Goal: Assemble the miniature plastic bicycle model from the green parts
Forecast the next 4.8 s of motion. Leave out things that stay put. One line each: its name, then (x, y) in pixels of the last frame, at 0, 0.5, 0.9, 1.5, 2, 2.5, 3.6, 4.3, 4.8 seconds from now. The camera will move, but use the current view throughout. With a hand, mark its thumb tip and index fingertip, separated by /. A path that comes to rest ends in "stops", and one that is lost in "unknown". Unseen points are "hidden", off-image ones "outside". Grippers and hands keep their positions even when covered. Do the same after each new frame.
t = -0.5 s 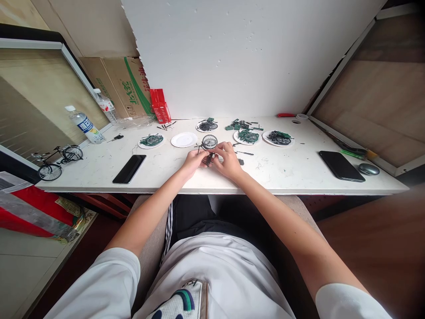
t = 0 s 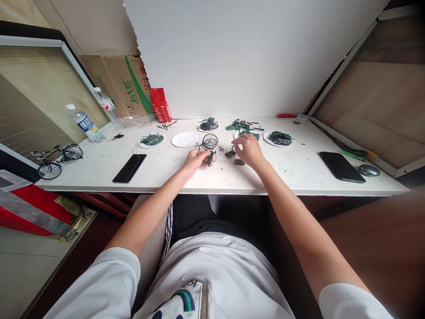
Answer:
small thin black screwdriver: (246, 152) (246, 152) (229, 140) (219, 151) (219, 151) (217, 151) stops
right hand: (234, 144)/(231, 145) (252, 151)/(249, 153) (232, 137)/(230, 139) (222, 149)/(217, 151) (222, 150)/(217, 152) (217, 153)/(218, 153) (217, 153)/(217, 154) (215, 154)/(221, 156) (215, 154)/(220, 157)

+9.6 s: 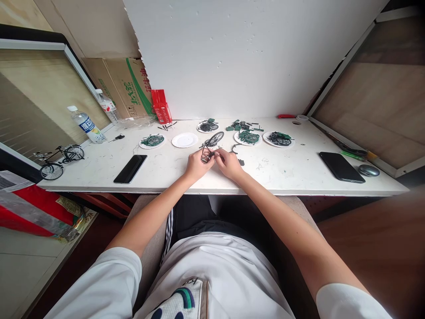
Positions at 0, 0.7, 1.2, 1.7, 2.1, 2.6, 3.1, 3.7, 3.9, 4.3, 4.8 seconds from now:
left hand: (214, 158)/(213, 152) (214, 158)/(213, 153) (214, 158)/(213, 153) (214, 158)/(213, 153) (214, 157)/(213, 152) (214, 156)/(212, 151) (211, 152)/(205, 149) (211, 150)/(208, 153) (210, 151)/(207, 155) (211, 149)/(211, 149) (211, 149)/(209, 146)
right hand: (217, 156)/(214, 159) (217, 157)/(216, 160) (216, 155)/(215, 160) (216, 153)/(215, 160) (231, 142)/(219, 149) (219, 145)/(216, 154) (213, 150)/(213, 154) (217, 149)/(217, 149) (216, 151)/(215, 150) (215, 152)/(214, 153) (214, 153)/(213, 154)

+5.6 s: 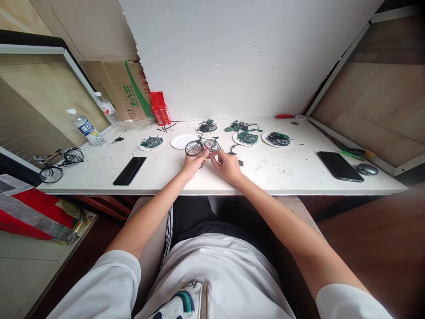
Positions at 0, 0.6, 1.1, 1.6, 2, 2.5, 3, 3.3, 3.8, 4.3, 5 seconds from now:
left hand: (211, 150)/(209, 148) (211, 152)/(211, 148) (211, 151)/(209, 149) (211, 151)/(209, 149) (212, 152)/(210, 151) (213, 153)/(211, 153) (212, 152)/(212, 154) (212, 153)/(212, 154) (212, 152)/(212, 153) (212, 153)/(212, 154) (212, 152)/(212, 157)

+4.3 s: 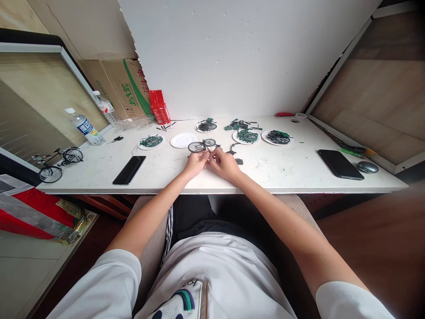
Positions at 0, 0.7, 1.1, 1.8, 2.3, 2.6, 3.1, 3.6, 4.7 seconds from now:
left hand: (211, 151)/(211, 153) (212, 151)/(212, 156) (212, 151)/(211, 157) (212, 153)/(211, 158) (210, 156)/(211, 158) (208, 157)/(209, 159) stops

